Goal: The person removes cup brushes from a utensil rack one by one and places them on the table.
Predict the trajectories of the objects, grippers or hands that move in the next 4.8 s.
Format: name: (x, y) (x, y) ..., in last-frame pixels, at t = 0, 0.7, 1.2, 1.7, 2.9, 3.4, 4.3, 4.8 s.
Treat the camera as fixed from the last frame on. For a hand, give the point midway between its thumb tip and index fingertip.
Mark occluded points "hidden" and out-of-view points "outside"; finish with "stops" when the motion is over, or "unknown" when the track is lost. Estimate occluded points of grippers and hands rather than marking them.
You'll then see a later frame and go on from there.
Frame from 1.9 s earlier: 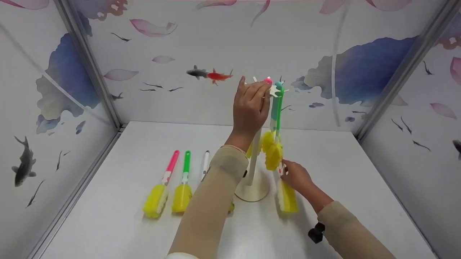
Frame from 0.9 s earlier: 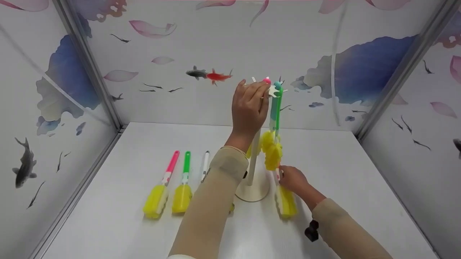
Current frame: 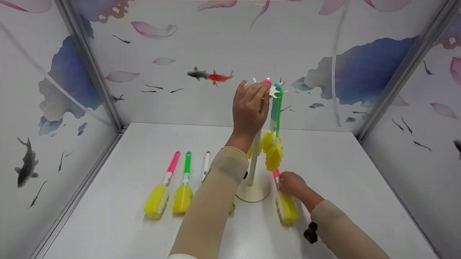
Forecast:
yellow sponge brush with green handle: (277, 134) (277, 134) (277, 134) (277, 134) (274, 134) (272, 136) (275, 140) (275, 143)
left hand: (272, 91) (272, 91) (272, 91) (272, 90) (282, 94) (281, 93) (276, 96) (274, 97)
right hand: (282, 185) (283, 186) (284, 177) (290, 157) (275, 136) (272, 139) (276, 143) (276, 145)

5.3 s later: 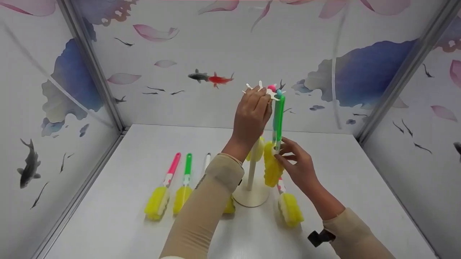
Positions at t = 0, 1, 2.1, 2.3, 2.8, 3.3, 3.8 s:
yellow sponge brush with green handle: (277, 146) (289, 151) (303, 164) (303, 167) (303, 171) (309, 171) (310, 174)
right hand: (280, 148) (291, 154) (305, 167) (306, 170) (307, 175) (312, 173) (313, 176)

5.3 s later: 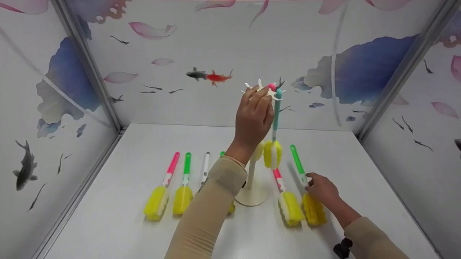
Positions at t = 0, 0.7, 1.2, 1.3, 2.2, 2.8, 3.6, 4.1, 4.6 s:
yellow sponge brush with green handle: (305, 181) (302, 186) (300, 187) (299, 187) (299, 186) (301, 190) stops
right hand: (308, 183) (305, 185) (303, 186) (303, 186) (302, 184) (300, 164) (287, 141) (277, 139) (276, 140)

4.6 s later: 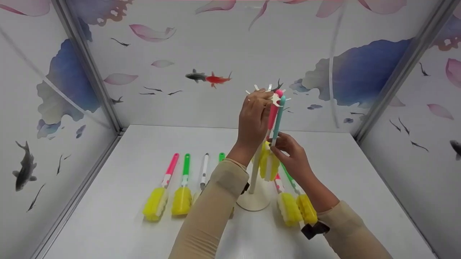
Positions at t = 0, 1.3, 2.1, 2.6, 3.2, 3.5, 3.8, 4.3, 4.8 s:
yellow sponge brush with teal handle: (274, 142) (277, 142) (278, 142) (289, 141) (297, 146) (300, 150) (308, 154) (322, 162) (333, 169)
right hand: (274, 141) (276, 142) (276, 142) (288, 142) (296, 147) (299, 149) (308, 154) (322, 163) (333, 169)

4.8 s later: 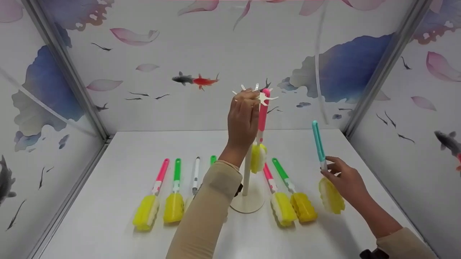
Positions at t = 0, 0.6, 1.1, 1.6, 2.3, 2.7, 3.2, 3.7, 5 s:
yellow sponge brush with teal handle: (323, 165) (323, 171) (321, 171) (315, 170) (307, 173) (304, 179) (302, 181) stops
right hand: (324, 166) (326, 172) (323, 171) (318, 169) (309, 171) (306, 177) (303, 179) (296, 166) (266, 140)

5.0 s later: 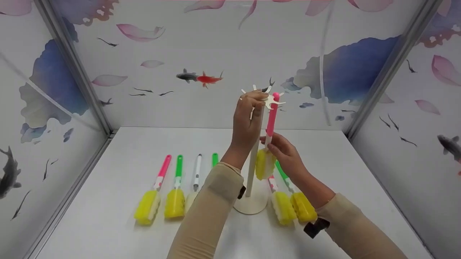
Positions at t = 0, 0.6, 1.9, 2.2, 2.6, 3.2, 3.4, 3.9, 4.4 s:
yellow sponge brush with rounded pink handle: (269, 140) (271, 142) (270, 143) (272, 142) (278, 140) (293, 143) (300, 145) (313, 151) (331, 156)
right hand: (268, 139) (271, 142) (271, 143) (272, 143) (279, 140) (294, 145) (301, 146) (315, 152) (331, 157)

